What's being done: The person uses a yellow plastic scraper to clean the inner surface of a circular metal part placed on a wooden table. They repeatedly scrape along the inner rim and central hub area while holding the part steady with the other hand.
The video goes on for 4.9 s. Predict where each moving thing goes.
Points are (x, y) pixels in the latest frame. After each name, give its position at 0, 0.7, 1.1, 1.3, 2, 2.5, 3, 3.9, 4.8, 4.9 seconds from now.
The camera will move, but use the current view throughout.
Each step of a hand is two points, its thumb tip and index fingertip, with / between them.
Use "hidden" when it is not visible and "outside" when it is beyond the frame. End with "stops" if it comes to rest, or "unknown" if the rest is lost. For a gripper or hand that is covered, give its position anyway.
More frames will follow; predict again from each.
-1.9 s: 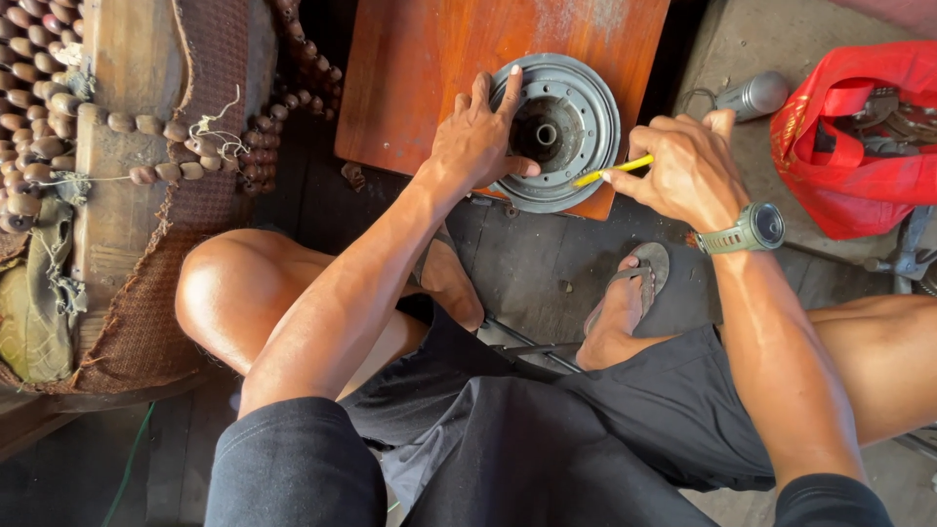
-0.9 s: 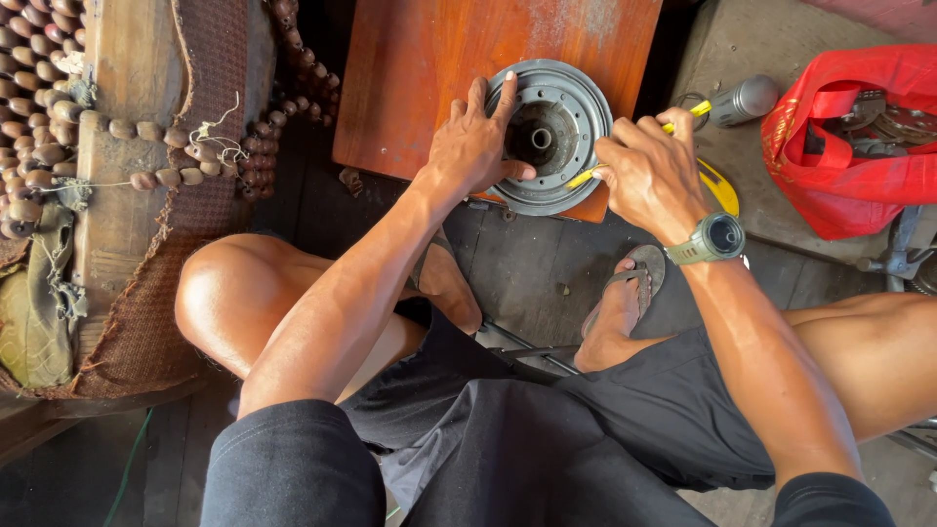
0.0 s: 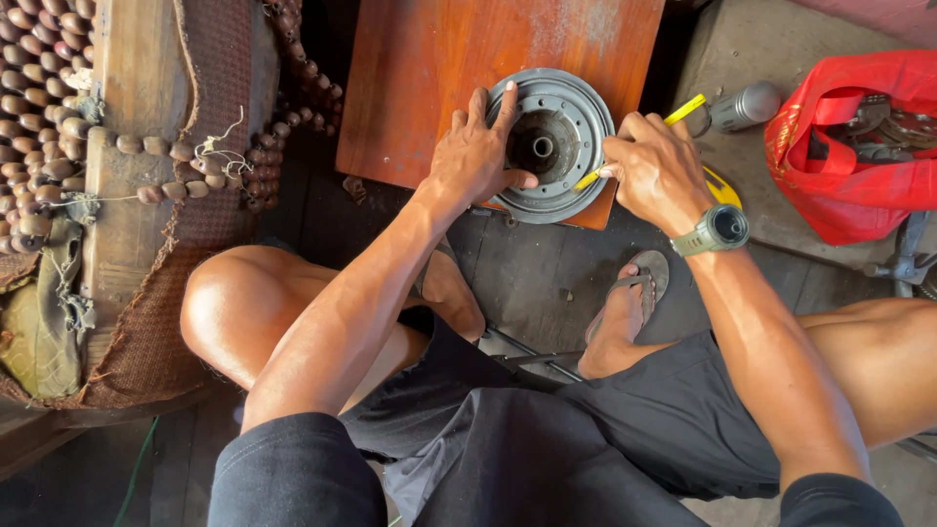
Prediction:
thin yellow plastic scraper: (640, 143) (640, 153) (633, 167) (638, 159) (638, 161) (627, 168) (636, 161) (614, 180) (634, 171) (633, 171)
right hand: (618, 163)/(620, 175) (616, 172)/(619, 185) (611, 180)/(613, 189) (609, 172)/(614, 185) (616, 178)/(614, 188) (613, 191)/(605, 191) (615, 180)/(610, 187) (606, 195)/(597, 197) (616, 194)/(608, 193) (617, 196)/(607, 192)

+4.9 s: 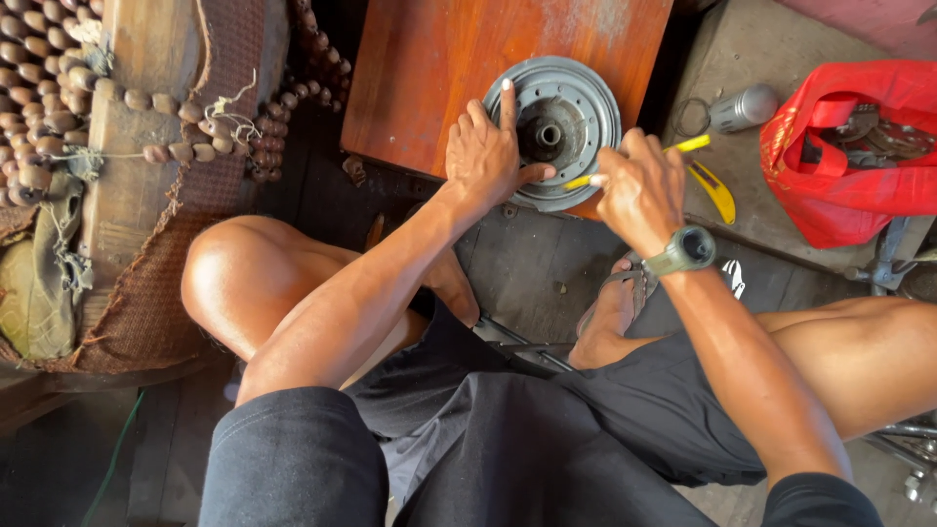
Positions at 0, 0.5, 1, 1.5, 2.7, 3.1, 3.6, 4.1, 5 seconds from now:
thin yellow plastic scraper: (637, 162) (624, 166) (628, 171) (634, 168) (615, 179) (621, 171) (612, 183) (635, 168) (639, 163)
left hand: (556, 171)/(505, 81) (544, 171)/(522, 66) (546, 171)/(515, 72) (548, 171)/(515, 72) (550, 172)/(511, 76) (552, 172)/(509, 78) (557, 173)/(501, 87) (558, 167)/(499, 73) (551, 175)/(514, 76)
right hand: (620, 187)/(610, 183) (616, 187)/(604, 181) (611, 185)/(604, 190) (617, 181)/(608, 187) (605, 192)/(593, 194) (606, 189)/(593, 191) (600, 193)/(589, 194) (619, 190)/(608, 188) (615, 182)/(606, 184)

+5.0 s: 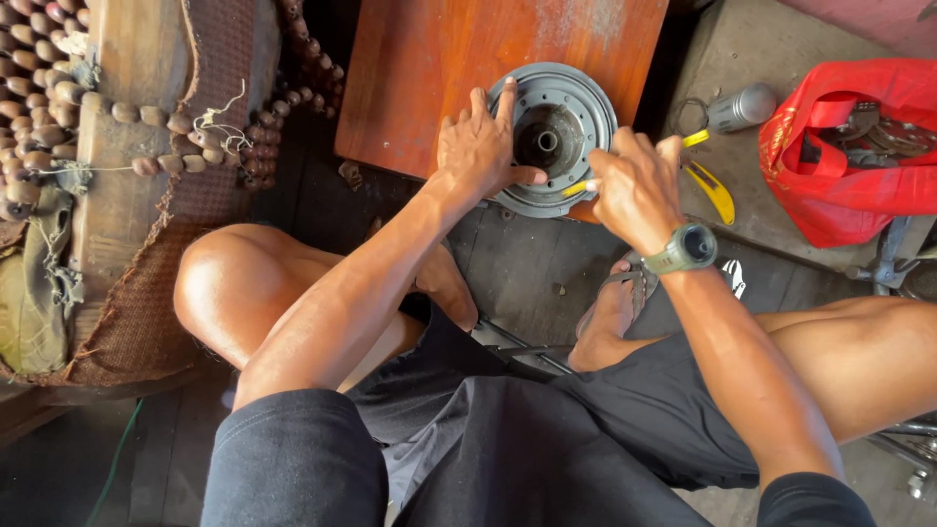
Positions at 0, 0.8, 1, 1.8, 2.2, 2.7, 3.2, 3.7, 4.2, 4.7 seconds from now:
thin yellow plastic scraper: (635, 164) (629, 165) (611, 181) (625, 173) (624, 174) (635, 169) (614, 179) (603, 191) (633, 168) (625, 174)
right hand: (611, 184)/(602, 186) (598, 189)/(595, 188) (593, 192)/(583, 196) (601, 186)/(594, 191) (599, 191)/(597, 194) (606, 183)/(606, 190) (591, 189)/(591, 194) (588, 196)/(581, 199) (603, 187)/(603, 190) (593, 186)/(595, 192)

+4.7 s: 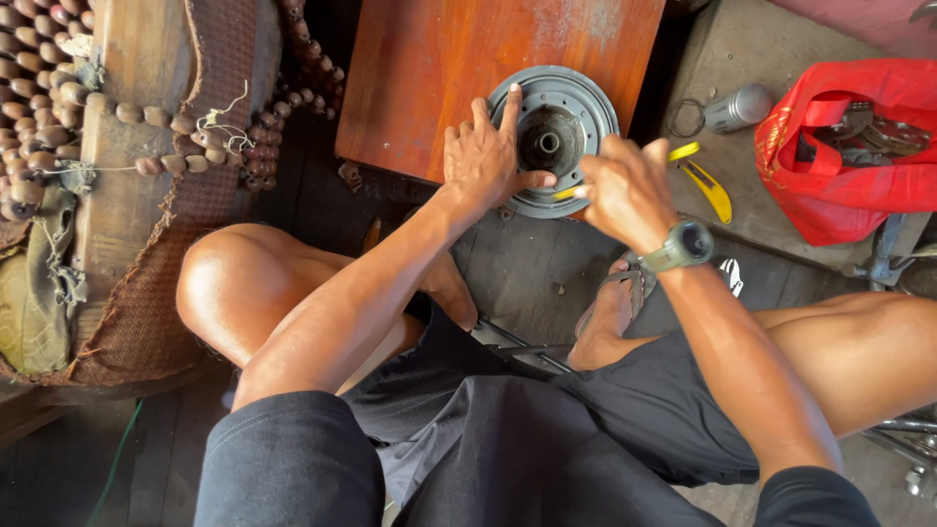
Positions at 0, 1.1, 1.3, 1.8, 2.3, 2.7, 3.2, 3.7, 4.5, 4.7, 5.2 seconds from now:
thin yellow plastic scraper: (627, 173) (626, 165) (635, 165) (635, 162) (616, 172) (610, 179) (637, 163) (631, 168) (615, 180) (638, 167) (607, 185)
left hand: (556, 176)/(513, 81) (548, 174)/(512, 92) (549, 173)/(512, 89) (553, 176)/(500, 118) (544, 179)/(504, 74) (543, 181)/(513, 72) (543, 177)/(507, 74) (547, 177)/(505, 77) (554, 177)/(500, 87) stops

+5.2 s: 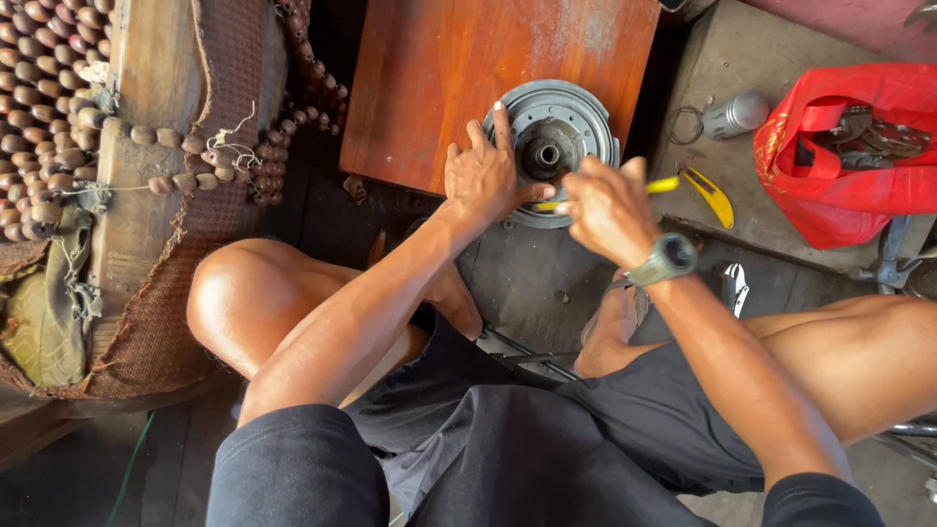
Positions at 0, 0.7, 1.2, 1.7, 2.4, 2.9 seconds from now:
left hand: (555, 188)/(496, 101) (520, 141)/(484, 124) (517, 142)/(478, 127) stops

